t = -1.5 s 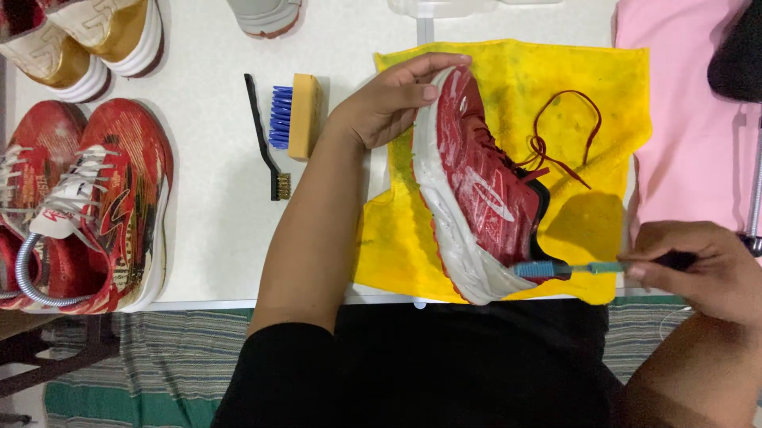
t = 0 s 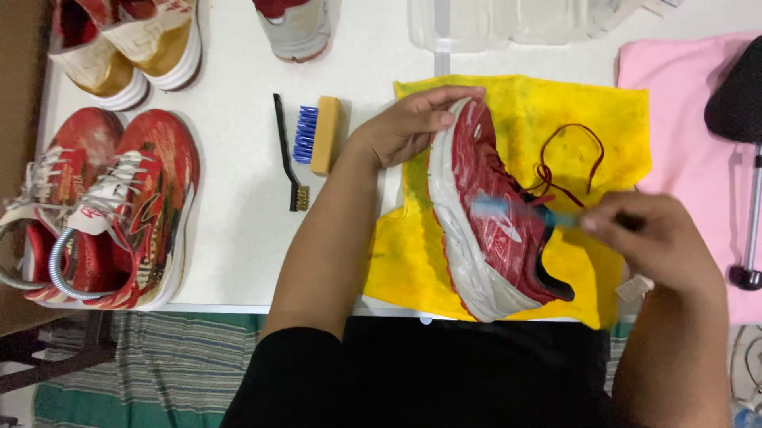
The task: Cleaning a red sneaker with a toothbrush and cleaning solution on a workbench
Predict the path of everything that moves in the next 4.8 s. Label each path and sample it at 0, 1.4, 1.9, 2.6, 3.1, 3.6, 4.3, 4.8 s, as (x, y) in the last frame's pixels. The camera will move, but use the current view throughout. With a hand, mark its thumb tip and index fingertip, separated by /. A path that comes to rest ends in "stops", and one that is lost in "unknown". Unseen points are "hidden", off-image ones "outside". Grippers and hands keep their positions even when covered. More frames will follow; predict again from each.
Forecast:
blue-green toothbrush: (557, 218) (516, 151) (528, 133) (509, 154) (526, 134) (525, 132) (522, 128) (526, 125)
left hand: (453, 123)/(479, 95) (443, 124)/(466, 98) (442, 119)/(474, 100) (443, 119)/(474, 99) (444, 116)/(470, 102) stops
right hand: (582, 220)/(586, 228) (542, 158)/(537, 166) (548, 154)/(543, 157) (536, 163)/(538, 176) (552, 140)/(539, 153) (551, 140)/(540, 158) (541, 149)/(534, 160) (557, 142)/(544, 159)

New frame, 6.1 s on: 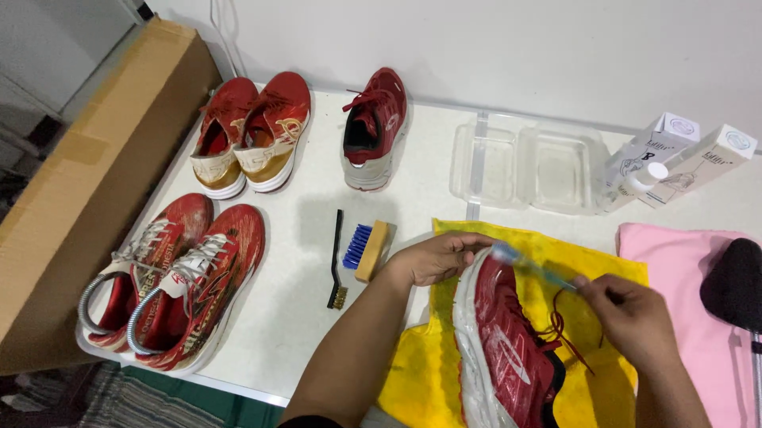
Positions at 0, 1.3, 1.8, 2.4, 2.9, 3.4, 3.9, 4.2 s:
blue-green toothbrush: (550, 277) (560, 280) (556, 271) (550, 291) (558, 318) (567, 345) (575, 349) (574, 201)
right hand: (576, 290)/(580, 311) (581, 286)/(599, 311) (578, 279)/(594, 303) (573, 289)/(598, 317) (592, 323)/(592, 331) (600, 342)/(609, 354) (610, 341)/(607, 347) (585, 228)/(588, 216)

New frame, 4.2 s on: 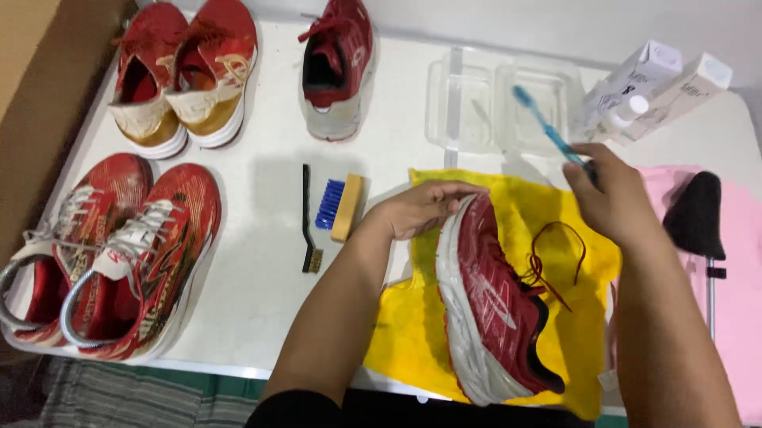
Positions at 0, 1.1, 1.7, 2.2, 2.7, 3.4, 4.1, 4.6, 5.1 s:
dark red sneaker with white sole: (488, 303) (491, 301) (490, 299) (482, 294) (480, 298) (479, 299) (457, 291) (452, 292) (443, 293)
blue-green toothbrush: (557, 138) (545, 137) (574, 140) (529, 243) (517, 246) (515, 266) (521, 255) (524, 253) (523, 243)
right hand: (569, 166)/(570, 154) (587, 144)/(562, 139) (617, 163)/(606, 144) (556, 250)/(554, 250) (542, 265)/(539, 265) (545, 273)/(535, 268) (544, 261)/(535, 256) (549, 255)/(544, 253) (545, 253)/(537, 248)

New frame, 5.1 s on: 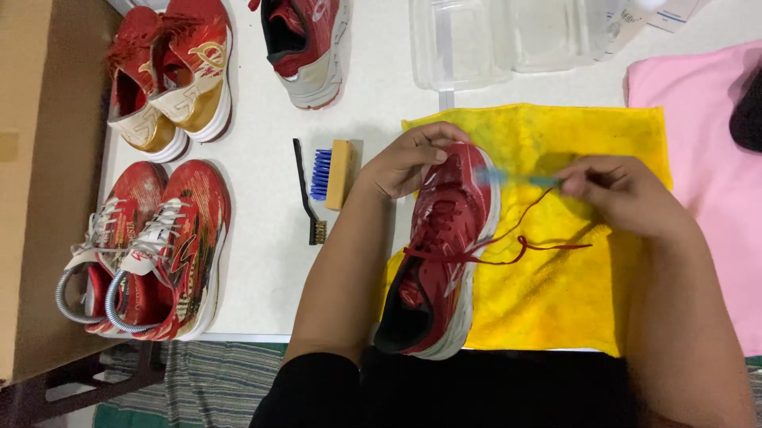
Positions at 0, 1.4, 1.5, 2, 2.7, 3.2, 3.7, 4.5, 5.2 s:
dark red sneaker with white sole: (445, 250) (449, 250) (449, 251) (451, 253) (449, 253) (455, 250) (461, 252) stops
blue-green toothbrush: (542, 181) (544, 157) (538, 192) (539, 194) (539, 220) (530, 236) (544, 231) (551, 193) (549, 190)
right hand: (568, 187)/(558, 183) (568, 174)/(562, 176) (568, 179)/(560, 181) (571, 178)/(560, 178) (567, 204)/(551, 202) (555, 219)/(541, 219) (575, 218)/(571, 223) (577, 195)/(575, 192) (579, 189)/(570, 177)

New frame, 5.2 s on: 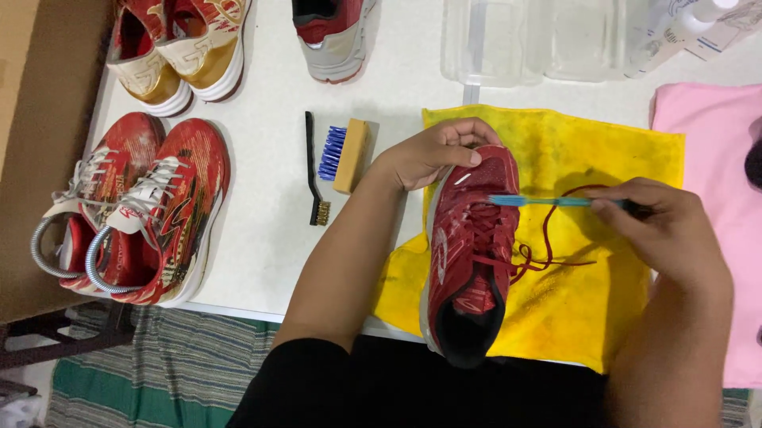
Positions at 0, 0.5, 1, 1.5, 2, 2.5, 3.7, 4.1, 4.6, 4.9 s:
dark red sneaker with white sole: (472, 252) (455, 251) (444, 247) (439, 245) (445, 243) (442, 243) (455, 244) (458, 245) stops
blue-green toothbrush: (566, 201) (557, 185) (542, 201) (529, 229) (546, 198) (558, 169) (548, 187) (553, 181) (555, 163) (557, 169)
left hand: (480, 161)/(495, 144) (475, 160)/(492, 143) (459, 147)/(478, 130) (454, 147)/(477, 129) (457, 146)/(480, 132) (455, 145)/(478, 132) (469, 150)/(487, 136) (471, 154)/(488, 136) stops
right hand: (598, 203)/(590, 190) (577, 201)/(576, 198) (566, 201)/(562, 197) (553, 221)/(544, 213) (566, 201)/(561, 199) (573, 191)/(572, 194) (570, 191)/(568, 190) (580, 182)/(579, 182) (578, 175)/(577, 175) (580, 181)/(580, 184)

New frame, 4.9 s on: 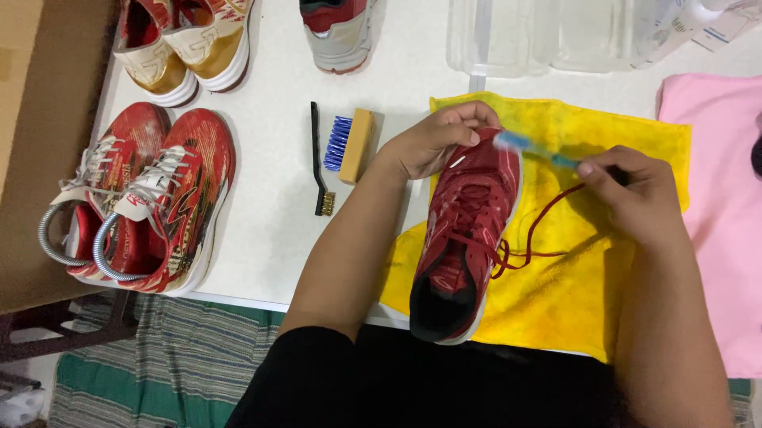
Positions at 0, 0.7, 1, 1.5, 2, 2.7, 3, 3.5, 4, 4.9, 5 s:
dark red sneaker with white sole: (467, 234) (475, 237) (473, 238) (475, 239) (474, 239) (464, 236) (456, 235) (448, 235) (449, 233) (475, 232) (476, 233)
blue-green toothbrush: (560, 160) (570, 157) (568, 152) (571, 149) (576, 165) (547, 227) (548, 200) (521, 217) (524, 231) (564, 200) (563, 208)
left hand: (479, 144)/(494, 128) (489, 146)/(498, 132) (484, 137)/(495, 131) (485, 131)/(497, 130) (487, 139)/(497, 134) (483, 144)/(491, 127) (465, 145)/(483, 129) (456, 138)/(474, 125) (455, 137)/(471, 125) (468, 142)/(474, 125) (469, 142)/(475, 125)
right hand: (582, 172)/(583, 176) (589, 170)/(587, 164) (593, 162)/(591, 154) (594, 162)/(590, 157) (599, 178)/(595, 174) (576, 223)/(568, 221) (568, 206)/(566, 205) (547, 213)/(541, 214) (552, 228)/(548, 229) (591, 212)/(585, 213) (591, 215)/(587, 217)

